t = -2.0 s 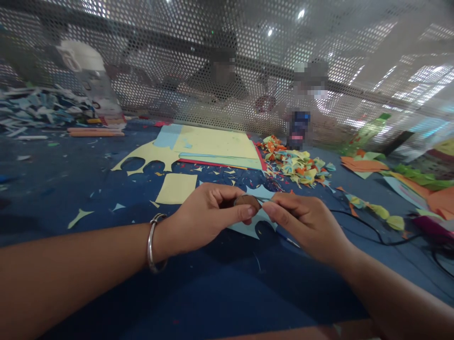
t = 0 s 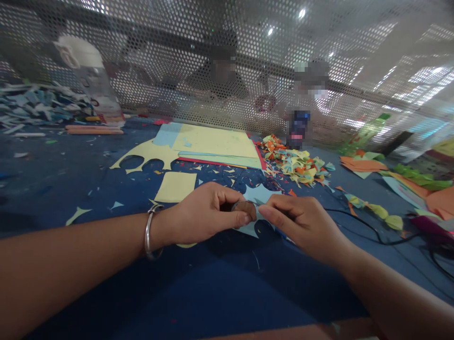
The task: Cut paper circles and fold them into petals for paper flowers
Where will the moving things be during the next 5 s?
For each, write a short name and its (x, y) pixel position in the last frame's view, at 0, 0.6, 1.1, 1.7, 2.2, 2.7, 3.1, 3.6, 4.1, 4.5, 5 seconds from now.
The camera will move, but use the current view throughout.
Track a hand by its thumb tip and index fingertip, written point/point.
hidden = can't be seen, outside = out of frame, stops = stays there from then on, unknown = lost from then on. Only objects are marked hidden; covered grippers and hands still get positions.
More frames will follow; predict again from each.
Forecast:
small brown cardboard circle: (245, 211) (245, 211) (233, 239) stops
light blue paper sheet with cutouts: (258, 203) (258, 203) (258, 203) (258, 203) (258, 203) (258, 203) (258, 203) (254, 211) (251, 173) (214, 173) (190, 172)
dark red thread snips: hidden hidden hidden (287, 207) (280, 196) (280, 204) (276, 217) (277, 217) (272, 215) (272, 216) (272, 220)
left hand: (255, 219)/(242, 228) (252, 223)/(238, 230) (241, 223)/(239, 223) (238, 215)/(235, 215) (235, 219)/(232, 218) (236, 217)/(231, 217) (236, 217)/(230, 217) (246, 194)/(244, 189) (240, 162)/(238, 163) (206, 164)/(201, 161) (180, 164)/(178, 158)
right hand: (260, 207)/(288, 226) (257, 208)/(285, 227) (273, 192)/(281, 214) (279, 179)/(286, 194) (269, 202)/(272, 197) (266, 214)/(274, 208) (265, 226)/(282, 227) (264, 225)/(280, 227) (266, 223)/(277, 224) (266, 223)/(277, 226) (268, 227)/(277, 227)

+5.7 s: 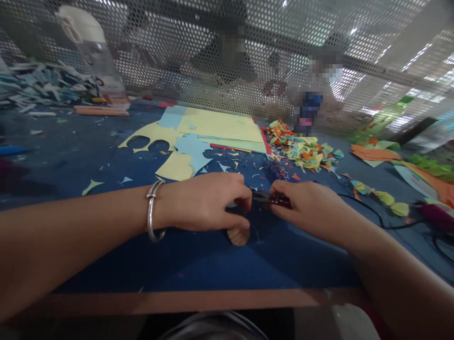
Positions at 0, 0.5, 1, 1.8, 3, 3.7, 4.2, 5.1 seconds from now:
large brown cardboard circle: (194, 197) (195, 194) (208, 167) hidden (207, 162) stops
dark red thread snips: (273, 198) (273, 199) (272, 199) (270, 194) (274, 211) stops
yellow paper circle: (190, 212) (190, 212) (192, 206) (231, 168) (254, 183) (254, 184) (261, 186) (254, 191)
left hand: (242, 216)/(242, 208) (188, 200)/(196, 191) (190, 205)/(195, 197) (242, 163)/(237, 153) (267, 194)/(264, 189) (258, 190)/(252, 191) (264, 191)/(251, 199) (244, 202)/(233, 210)
right hand: (270, 204)/(277, 204) (266, 204)/(274, 203) (266, 204)/(274, 202) (264, 197)/(268, 192) (271, 188)/(270, 195) (267, 188)/(267, 195) (262, 193)/(264, 199) (268, 196)/(271, 202)

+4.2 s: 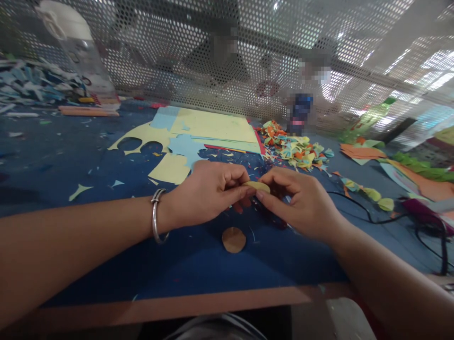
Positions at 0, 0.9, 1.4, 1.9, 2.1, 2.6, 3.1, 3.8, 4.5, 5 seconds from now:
yellow paper circle: (256, 187) (249, 192) (244, 201) (244, 181) (247, 184) (253, 184) (257, 186) (253, 182) (253, 187) (251, 193)
left hand: (260, 192)/(247, 200) (240, 203)/(229, 212) (248, 207)/(250, 198) (252, 181)/(240, 179) (251, 184)/(240, 181) (256, 188)/(255, 189) (264, 191)/(257, 198) (262, 180)/(257, 187) (262, 194)/(254, 199) (257, 204)/(252, 209)
right hand: (257, 193)/(260, 200) (264, 196)/(266, 203) (262, 205)/(262, 211) (259, 196)/(250, 194) (260, 195)/(250, 195) (262, 192)/(263, 196) (261, 192)/(262, 195) (259, 190)/(261, 193) (259, 185)/(261, 188) (254, 192)/(260, 194)

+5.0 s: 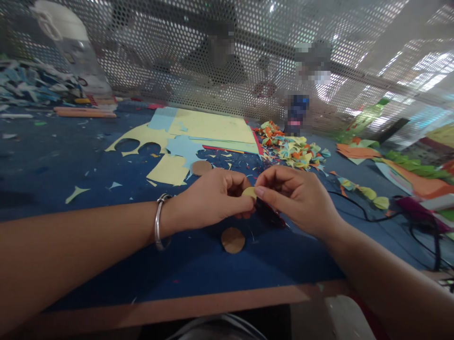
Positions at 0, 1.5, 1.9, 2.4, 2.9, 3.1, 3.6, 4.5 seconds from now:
yellow paper circle: (250, 194) (243, 210) stops
light blue paper circle: hidden (228, 201) (230, 192) (241, 187) (247, 187) (248, 187) (250, 187) (247, 191)
left hand: (256, 204)/(250, 209) (228, 203)/(226, 195) (237, 194)/(235, 185) (259, 195)/(242, 186) (260, 200)/(254, 196) (260, 197)/(253, 196) (260, 190)/(251, 192) (247, 199)/(249, 182)
right hand: (252, 192)/(259, 194) (250, 206)/(252, 210) (250, 204)/(249, 205) (253, 196)/(248, 201) (259, 190)/(260, 197) (258, 191)/(260, 197) (256, 190)/(257, 193) (259, 198)/(261, 202)

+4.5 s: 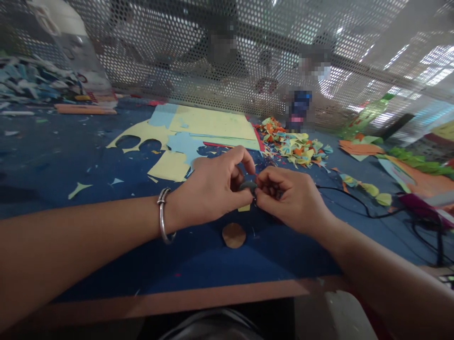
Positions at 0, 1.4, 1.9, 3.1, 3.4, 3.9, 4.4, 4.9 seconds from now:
yellow paper circle: (244, 207) (244, 207) (244, 207) (244, 207) (244, 207) (244, 207) (244, 204) (243, 185)
light blue paper circle: (248, 187) (248, 175) (252, 180) (252, 185) (252, 187) (250, 192) (260, 180) (257, 181)
left hand: (248, 195)/(250, 178) (257, 180)/(248, 178) (255, 180)/(255, 187) (258, 197)/(255, 198) (249, 194)/(244, 202) (251, 202)/(245, 206) (248, 214)/(243, 200) (244, 189)/(244, 189)
right hand: (259, 193)/(261, 197) (256, 188)/(251, 187) (261, 184)/(260, 188) (259, 186)/(260, 191) (256, 188)/(259, 193) (254, 191)/(258, 197) (265, 178)/(271, 184) (263, 181)/(268, 187)

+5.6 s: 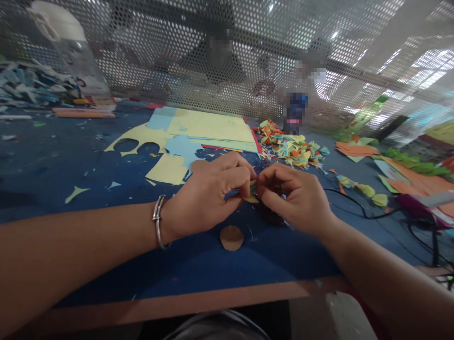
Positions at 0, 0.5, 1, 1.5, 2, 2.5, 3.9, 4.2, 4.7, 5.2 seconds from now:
yellow paper circle: (251, 197) (249, 193) (249, 194) (247, 194) (246, 191) (247, 192) (248, 188) stops
left hand: (237, 193)/(244, 199) (235, 191)/(240, 193) (251, 187)/(245, 178) (250, 188)/(243, 181) (251, 183)/(244, 179) (249, 185)/(244, 182) (259, 184)/(244, 176) (261, 182)/(243, 175) (253, 188)/(239, 175) (256, 186)/(237, 172)
right hand: (260, 192)/(262, 195) (252, 189)/(257, 189) (255, 190)/(259, 193) (253, 191)/(255, 193) (254, 190)/(251, 189) (253, 191)/(250, 190) (254, 187)/(248, 184) (253, 187)/(249, 184) (252, 187)/(251, 188) (254, 186)/(254, 187)

